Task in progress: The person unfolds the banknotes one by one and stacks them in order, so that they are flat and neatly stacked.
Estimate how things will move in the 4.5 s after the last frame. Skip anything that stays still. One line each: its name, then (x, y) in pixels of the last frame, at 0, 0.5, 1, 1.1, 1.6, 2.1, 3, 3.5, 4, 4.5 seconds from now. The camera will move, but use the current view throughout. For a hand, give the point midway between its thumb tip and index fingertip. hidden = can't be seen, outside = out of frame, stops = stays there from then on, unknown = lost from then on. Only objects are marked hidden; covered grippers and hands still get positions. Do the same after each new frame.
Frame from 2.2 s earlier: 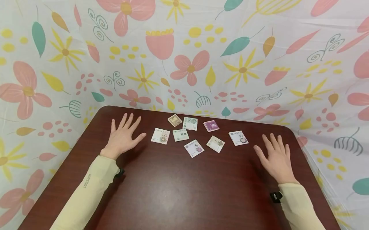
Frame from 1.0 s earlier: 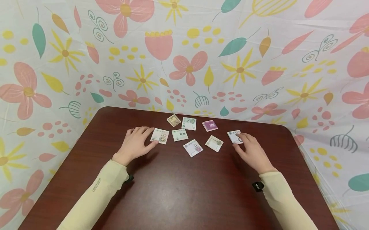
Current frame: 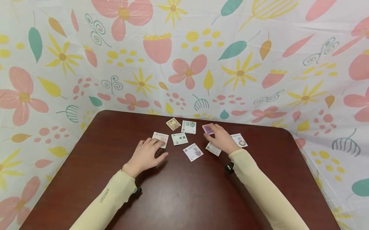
green 50 banknote: (189, 127) (189, 127) (189, 127) (189, 127) (190, 127) (194, 124) (199, 142) (195, 154) (194, 160) (194, 163)
left hand: (172, 149) (172, 152) (172, 152) (172, 152) (172, 152) (175, 153) (182, 154) (188, 157) (189, 161) (190, 164)
right hand: (211, 130) (203, 125) (198, 125) (198, 125) (202, 124) (207, 122) (215, 146) (210, 161) (209, 167) (208, 170)

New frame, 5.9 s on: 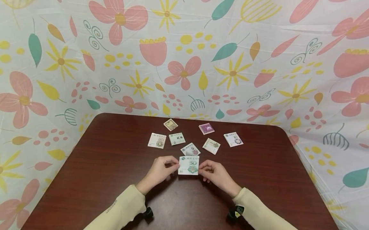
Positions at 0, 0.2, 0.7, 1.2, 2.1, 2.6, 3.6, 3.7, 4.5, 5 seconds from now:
green 50 banknote: (189, 165) (188, 167) (190, 173) (189, 173) stops
left hand: (186, 166) (185, 167) (187, 172) (186, 172) (177, 169) (176, 170) (176, 169) (176, 169) (175, 167) (167, 153)
right hand: (204, 171) (205, 170) (206, 162) (207, 164) (214, 164) (212, 167) (209, 169) stops

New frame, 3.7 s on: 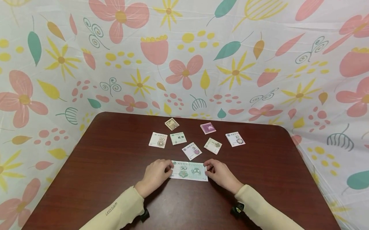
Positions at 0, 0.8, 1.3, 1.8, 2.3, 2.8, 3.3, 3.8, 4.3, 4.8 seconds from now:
left hand: (177, 169) (176, 167) (168, 152) (158, 136) (160, 135) (159, 136) (159, 135) (160, 136) (158, 136) (156, 137)

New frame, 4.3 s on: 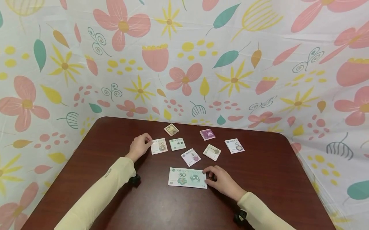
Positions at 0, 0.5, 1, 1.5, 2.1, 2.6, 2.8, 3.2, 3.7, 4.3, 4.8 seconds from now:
pinkish-brown 20 banknote: (159, 146) (157, 148) (155, 148) (153, 147) (152, 147) (158, 152) (160, 156) (167, 167) (177, 177) (181, 182) (184, 178)
left hand: (158, 141) (156, 142) (154, 142) (149, 142) (148, 143) (154, 146) (157, 148) (167, 156) (178, 165) (182, 169) (178, 165)
right hand: (211, 177) (211, 177) (211, 177) (210, 177) (211, 177) (212, 176) (212, 175) (210, 172) (203, 168) (202, 171) (206, 173)

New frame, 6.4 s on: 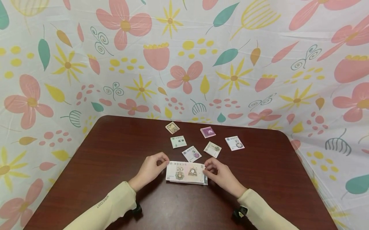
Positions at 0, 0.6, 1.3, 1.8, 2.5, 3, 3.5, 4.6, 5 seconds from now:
left hand: (174, 162) (176, 160) (180, 164) (180, 165) (179, 169) stops

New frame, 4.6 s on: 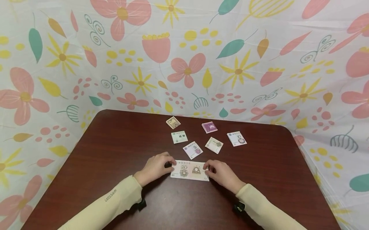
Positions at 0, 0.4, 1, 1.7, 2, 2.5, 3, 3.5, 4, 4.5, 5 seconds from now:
pale blue 10 banknote: (237, 139) (237, 139) (237, 139) (236, 139) (235, 139) (237, 138) (238, 141) (239, 143) (235, 143) (226, 147) (218, 152)
right hand: (211, 171) (215, 168) (239, 145) (249, 140) (247, 142) (249, 143) (252, 144) (253, 144) (249, 144) (241, 149) (232, 154)

